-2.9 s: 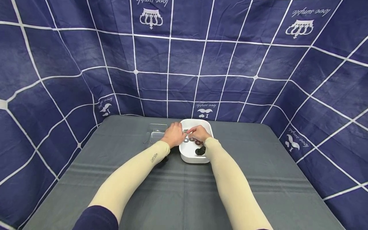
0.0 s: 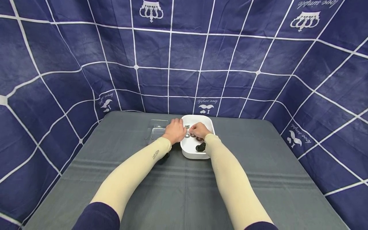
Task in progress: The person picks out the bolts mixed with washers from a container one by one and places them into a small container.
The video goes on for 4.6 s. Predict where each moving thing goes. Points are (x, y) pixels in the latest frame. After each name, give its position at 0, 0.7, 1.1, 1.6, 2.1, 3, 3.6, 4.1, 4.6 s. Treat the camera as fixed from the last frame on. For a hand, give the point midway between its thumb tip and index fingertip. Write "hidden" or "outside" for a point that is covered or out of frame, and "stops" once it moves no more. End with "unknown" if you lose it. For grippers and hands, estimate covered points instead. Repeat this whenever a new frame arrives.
small silver bolt: (188, 130) (189, 129) (190, 128) (190, 126) (188, 123) (180, 119) (174, 118) (167, 119) (162, 120)
left hand: (180, 126) (180, 126) (180, 126) (181, 126) (177, 125) (162, 122) (154, 121) (149, 122) (145, 124)
right hand: (188, 133) (189, 131) (190, 130) (191, 127) (189, 124) (181, 120) (174, 119) (168, 120) (162, 121)

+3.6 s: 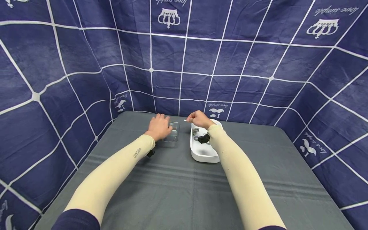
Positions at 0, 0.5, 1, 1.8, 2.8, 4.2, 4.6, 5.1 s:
small silver bolt: (186, 120) (179, 120) (174, 121) (170, 122) (171, 136) (171, 136) hidden hidden
left hand: (167, 122) (161, 123) (157, 125) (159, 127) unknown
right hand: (186, 121) (180, 121) (174, 122) (170, 123) (169, 126) (184, 122) (191, 122) (197, 124)

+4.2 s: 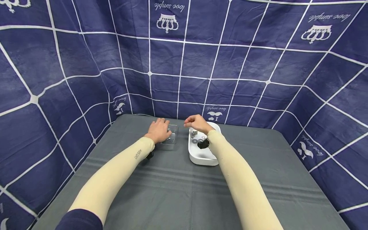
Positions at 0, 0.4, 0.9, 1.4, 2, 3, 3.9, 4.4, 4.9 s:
left hand: (167, 127) (174, 126) (180, 128) (186, 129) (189, 131) stops
right hand: (182, 125) (189, 125) (195, 127) (198, 129) (198, 131) (197, 135) (194, 137) stops

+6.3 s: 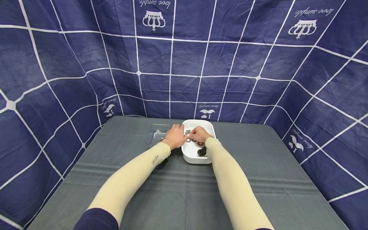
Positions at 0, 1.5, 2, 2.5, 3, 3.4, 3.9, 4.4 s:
small silver bolt: (188, 134) (189, 127) (185, 124) (179, 122) (173, 122) (168, 123) (162, 125) (158, 128)
left hand: (182, 132) (178, 129) (171, 127) (164, 126) (159, 126) (154, 126) (150, 128) (147, 130)
right hand: (188, 139) (190, 128) (185, 125) (179, 123) (174, 123) (169, 124) (162, 126) (158, 129)

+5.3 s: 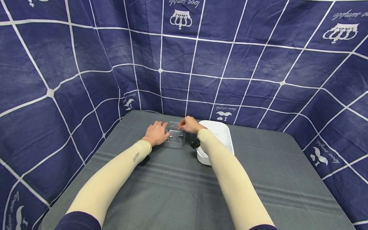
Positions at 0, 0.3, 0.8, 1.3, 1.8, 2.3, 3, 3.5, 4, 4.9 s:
left hand: (165, 128) (165, 128) (165, 128) (166, 128) (170, 127) (178, 125) (193, 126) (198, 129) (199, 131) (199, 132)
right hand: (176, 129) (179, 129) (184, 127) (191, 126) (197, 127) (205, 127) (210, 130) (211, 131) (210, 131) (205, 134)

